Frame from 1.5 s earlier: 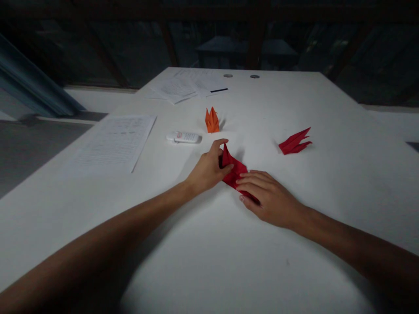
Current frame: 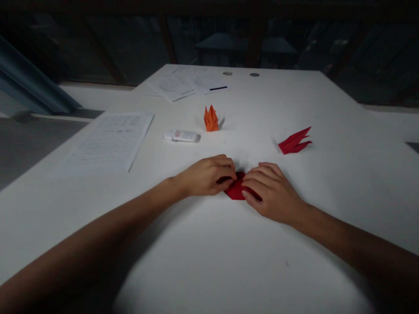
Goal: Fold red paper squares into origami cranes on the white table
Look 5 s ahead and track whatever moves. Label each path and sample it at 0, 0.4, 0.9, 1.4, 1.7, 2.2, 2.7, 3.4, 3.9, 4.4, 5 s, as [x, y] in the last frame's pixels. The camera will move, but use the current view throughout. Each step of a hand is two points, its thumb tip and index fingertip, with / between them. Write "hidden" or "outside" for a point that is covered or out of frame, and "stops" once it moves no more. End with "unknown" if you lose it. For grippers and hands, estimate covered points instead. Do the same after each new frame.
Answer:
left hand: [232, 182]/[238, 185] [234, 199]/[237, 184] [234, 185]/[234, 184] [237, 191]/[235, 185] [236, 189]/[238, 170] [235, 187]/[236, 171] [236, 188]/[234, 184] [227, 178]/[232, 176] [221, 188]/[241, 175] [229, 190]/[231, 186] [234, 186]/[238, 175]
right hand: [245, 191]/[241, 189] [241, 198]/[240, 188] [246, 191]/[238, 192] [244, 193]/[241, 192] [250, 177]/[248, 176] [248, 178]/[246, 180] [249, 176]/[247, 178] [250, 198]/[239, 199] [249, 190]/[242, 195] [248, 187]/[244, 191] [249, 184]/[239, 177]

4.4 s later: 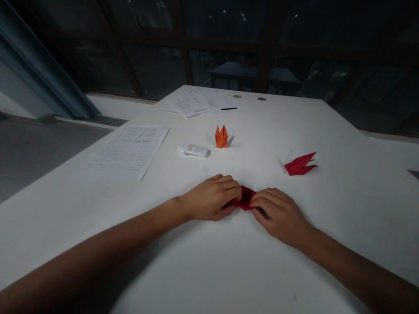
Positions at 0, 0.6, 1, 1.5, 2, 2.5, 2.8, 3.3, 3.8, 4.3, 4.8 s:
left hand: [236, 208]/[239, 203] [241, 204]/[246, 193] [240, 203]/[246, 181] [241, 204]/[248, 190] [242, 203]/[247, 198] [243, 208]/[247, 206] [242, 201]/[246, 199] [243, 207]/[244, 207] [243, 208]/[242, 207] [243, 208]/[244, 207] [244, 209]/[246, 209]
right hand: [255, 206]/[251, 210] [256, 203]/[247, 195] [254, 202]/[248, 187] [254, 203]/[247, 197] [253, 203]/[249, 199] [251, 206]/[249, 201] [249, 208]/[249, 201] [251, 207]/[247, 206] [253, 203]/[251, 206] [254, 205]/[247, 198] [252, 206]/[247, 205]

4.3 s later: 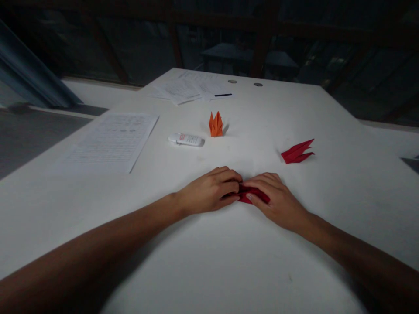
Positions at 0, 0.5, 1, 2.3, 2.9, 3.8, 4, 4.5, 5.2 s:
partly folded red paper crane: [245, 194] [244, 195] [243, 196] [243, 197] [242, 197] [243, 200] [243, 181] [251, 176] [250, 178]
left hand: [239, 197]/[240, 196] [240, 199]/[242, 199] [241, 202]/[239, 201] [240, 201]/[239, 201] [241, 201]/[239, 201] [240, 199]/[241, 195] [238, 178]/[228, 151] [253, 190]/[238, 192] [248, 185]/[238, 183]
right hand: [250, 194]/[242, 188] [248, 195]/[243, 195] [248, 198]/[245, 195] [248, 199]/[241, 198] [249, 200]/[241, 201] [246, 198]/[242, 200] [254, 183]/[249, 182] [251, 185]/[257, 184] [254, 183]/[255, 185]

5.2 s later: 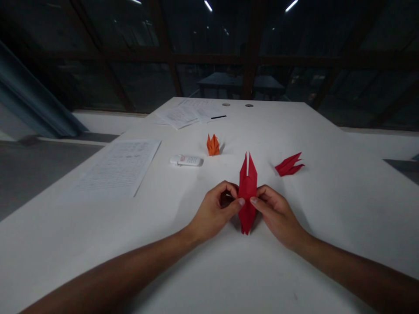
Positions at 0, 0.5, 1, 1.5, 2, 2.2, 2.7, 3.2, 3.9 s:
partly folded red paper crane: [247, 194] [248, 194] [248, 196] [246, 196] [246, 199] [247, 197] [244, 204] [243, 208] [246, 204]
left hand: [246, 200]/[237, 199] [248, 203]/[241, 204] [246, 200]/[241, 201] [243, 197]/[239, 202] [244, 198]/[239, 200] [245, 197]/[241, 200] [245, 198]/[236, 183] [242, 198]/[243, 194] [239, 207]/[245, 192]

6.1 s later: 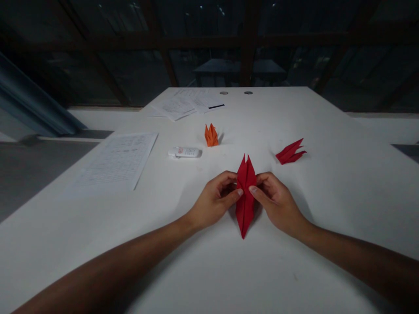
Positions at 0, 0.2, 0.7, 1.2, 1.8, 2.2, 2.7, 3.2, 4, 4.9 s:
partly folded red paper crane: [245, 195] [246, 197] [241, 196] [245, 186] [244, 178] [247, 176] [243, 181] [246, 179] [247, 186] [244, 180]
left hand: [246, 191]/[246, 184] [245, 189]/[245, 182] [240, 185]/[239, 168] [244, 196]/[246, 177] [242, 201]/[250, 186] [241, 193]/[236, 170] [240, 185]/[235, 183] [240, 185]/[239, 184] [241, 186]/[243, 190] [238, 183]/[238, 181]
right hand: [250, 187]/[251, 185] [251, 187]/[254, 180] [249, 195]/[246, 187] [252, 193]/[250, 182] [254, 192]/[251, 188] [250, 189]/[254, 182] [247, 190]/[250, 189] [252, 185]/[252, 182] [259, 186]/[259, 167] [259, 181]/[263, 171]

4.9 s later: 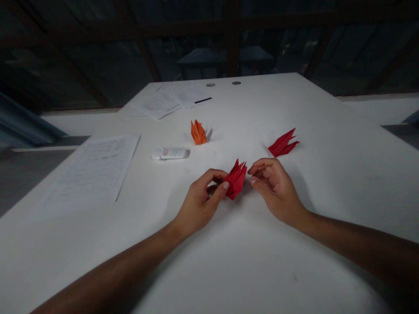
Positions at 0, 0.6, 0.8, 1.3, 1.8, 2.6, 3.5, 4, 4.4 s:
partly folded red paper crane: [236, 181] [229, 176] [232, 177] [238, 179] [246, 190] [247, 204] [242, 208] [239, 189] [235, 178]
left hand: [230, 184]/[230, 181] [228, 183]/[222, 181] [232, 188]/[226, 185] [237, 199]/[232, 191] [236, 203]/[238, 198] [234, 213]/[238, 209] [226, 208]/[232, 207] [226, 201]/[230, 198] [231, 193]/[227, 187]
right hand: [252, 179]/[255, 169] [242, 186]/[243, 181] [241, 189]/[242, 179] [243, 185]/[245, 181] [249, 187]/[249, 186] [250, 194]/[248, 196] [249, 199]/[246, 203] [244, 194]/[243, 192] [243, 189]/[243, 190]

